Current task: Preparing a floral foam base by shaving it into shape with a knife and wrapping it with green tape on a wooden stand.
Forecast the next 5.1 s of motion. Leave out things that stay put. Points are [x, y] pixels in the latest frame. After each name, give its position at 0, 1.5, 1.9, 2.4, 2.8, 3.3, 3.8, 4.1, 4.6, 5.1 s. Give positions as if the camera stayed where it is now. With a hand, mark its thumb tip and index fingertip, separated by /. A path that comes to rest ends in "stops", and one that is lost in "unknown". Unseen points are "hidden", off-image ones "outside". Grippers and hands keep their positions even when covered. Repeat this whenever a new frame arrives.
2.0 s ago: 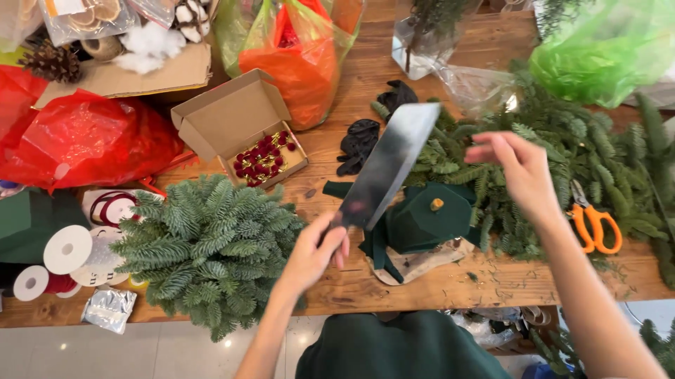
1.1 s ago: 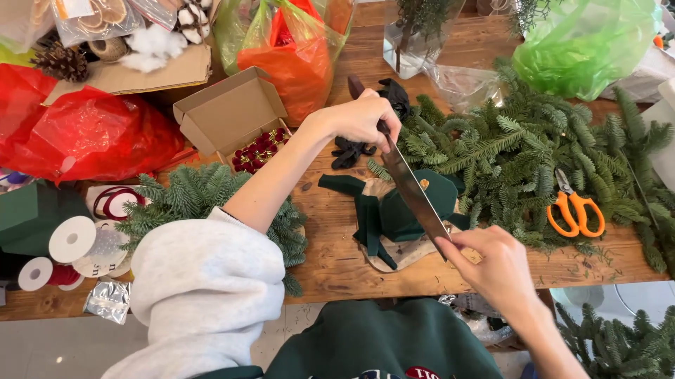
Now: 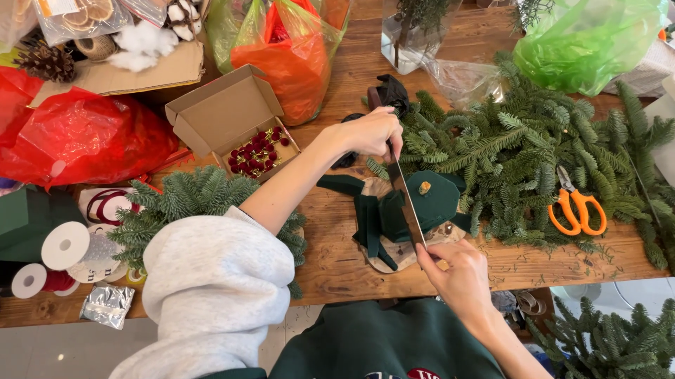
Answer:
cleaver knife with wooden handle: [401, 187] [385, 192] [384, 187] [365, 157] [384, 201] [391, 202] [388, 207] [379, 216] [374, 222] [401, 252]
left hand: [382, 152]/[395, 163] [377, 177]/[386, 177] [376, 179]/[387, 178] [357, 143]/[368, 149] [360, 189]/[357, 193] [375, 191]/[361, 197] [373, 200]/[361, 204] [366, 210]/[357, 213] [371, 221]/[361, 223] [380, 252]/[374, 254]
right hand: [419, 249]/[424, 260] [403, 251]/[410, 257] [389, 226]/[403, 198] [473, 201]/[478, 169] [541, 214]/[537, 205] [501, 189]/[490, 187] [461, 238]/[459, 236] [448, 242]/[448, 240] [411, 235]/[427, 231] [502, 225]/[509, 222]

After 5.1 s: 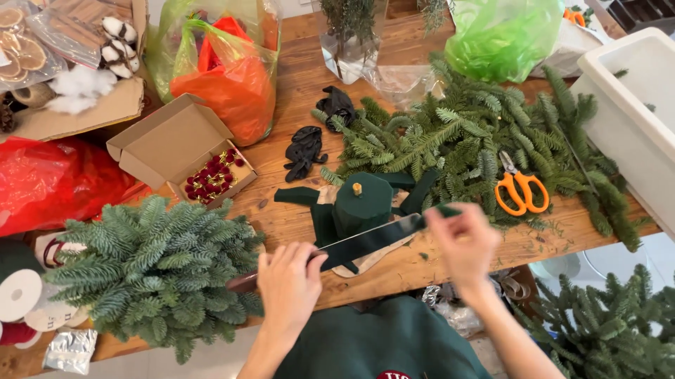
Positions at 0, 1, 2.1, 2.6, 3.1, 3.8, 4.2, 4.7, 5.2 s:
cleaver knife with wooden handle: [343, 251] [365, 235] [351, 239] [353, 239] [357, 242] [383, 218] [399, 220] stops
left hand: [321, 253]/[318, 256] [355, 251]/[351, 261] [341, 250]/[338, 256] [340, 252]/[338, 258] [346, 254]/[343, 261] [390, 242]/[376, 211] [406, 244]/[389, 218] [411, 243]/[394, 221] [409, 250]/[393, 229]
right hand: [431, 211]/[436, 207] [415, 170]/[410, 162] [404, 193]/[401, 192] [400, 207]/[400, 189] [407, 213]/[416, 201] [418, 186]/[424, 170] [421, 181]/[418, 168] [420, 180]/[412, 169] [419, 194]/[406, 181]

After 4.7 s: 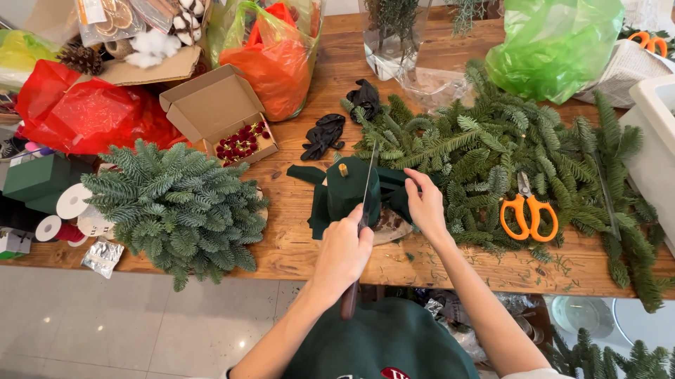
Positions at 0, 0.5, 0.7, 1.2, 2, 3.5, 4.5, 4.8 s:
cleaver knife with wooden handle: [365, 205] [377, 211] [376, 209] [371, 203] [346, 112] [365, 109] stops
bunch of green foam offcuts: [319, 202] [319, 202] [319, 202] [319, 202] [319, 202] [304, 192] [305, 167] [298, 145]
bunch of green foam offcuts: [394, 192] [394, 192] [394, 192] [394, 192] [409, 194] [409, 197] [411, 219] [417, 224]
left hand: [368, 229]/[363, 208] [375, 241]/[370, 219] [372, 238]/[369, 220] [371, 235]/[371, 210] [336, 133]/[344, 116] [319, 215]/[315, 206] [312, 193]/[306, 169] [306, 173]/[300, 149]
right hand: [410, 180]/[406, 169] [401, 192]/[394, 178] [384, 193]/[385, 174] [416, 178]/[410, 179] [414, 190]/[418, 173] [401, 204]/[410, 185] [411, 238]/[416, 219] [409, 241]/[421, 220]

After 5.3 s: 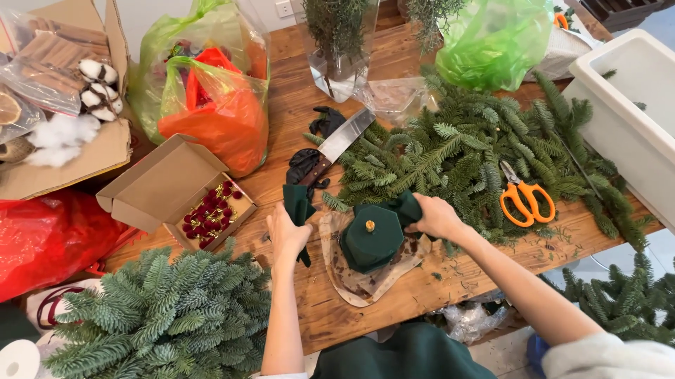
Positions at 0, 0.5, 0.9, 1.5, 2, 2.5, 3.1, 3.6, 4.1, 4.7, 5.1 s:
green foam column on wooden stand: [371, 243] [371, 243] [371, 243] [371, 243] [371, 243] [371, 243] [371, 243] [371, 243] [374, 222] [375, 281] [378, 286]
bunch of green foam offcuts: [297, 211] [286, 217] [369, 214] [485, 306] hidden hidden hidden hidden hidden hidden hidden
bunch of green foam offcuts: [406, 210] [396, 206] [514, 192] [507, 321] [454, 305] stops
left hand: [307, 231]/[288, 207] [306, 238]/[276, 213] [410, 243]/[342, 202] [489, 333]/[473, 300] [472, 349]/[472, 342] [378, 296]/[365, 285] [376, 292]/[361, 281] [319, 269]/[311, 255] [332, 200]/[326, 192] [331, 271]/[322, 253] [367, 338]/[332, 291]
right hand: [402, 233]/[409, 207] [397, 226]/[401, 207] [530, 216]/[545, 201] [515, 327]/[535, 317] [530, 289]/[532, 283] [412, 287]/[404, 271] [455, 258]/[456, 267] [494, 290]/[491, 284] [429, 232]/[432, 212] [410, 310]/[434, 260] [411, 301]/[427, 256]

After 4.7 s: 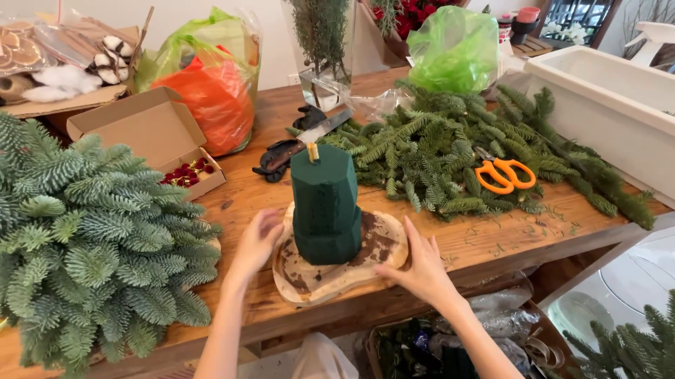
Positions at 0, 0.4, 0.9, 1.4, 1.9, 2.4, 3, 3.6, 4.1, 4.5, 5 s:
green foam column on wooden stand: [328, 219] [328, 214] [347, 200] [356, 235] [369, 249] [471, 288] [571, 324] [552, 301] [404, 250] [346, 255] [329, 230]
left hand: [286, 228]/[280, 212] [314, 292]/[280, 237] [305, 232]/[293, 214] [307, 291]/[292, 273] [331, 302]/[299, 287] [388, 324]/[357, 288] [473, 338]/[440, 291] [471, 328]/[437, 282] [361, 303]/[326, 281] [301, 298]/[283, 283] [333, 310]/[285, 269]
right hand: [371, 268]/[402, 216] [377, 269]/[397, 220] [399, 221]/[413, 211] [414, 249]/[425, 229] [433, 269]/[450, 242] [545, 325]/[532, 303] outside/[594, 347] [632, 350]/[583, 326] [494, 262]/[511, 235] [400, 303]/[438, 226] [383, 266]/[403, 222]

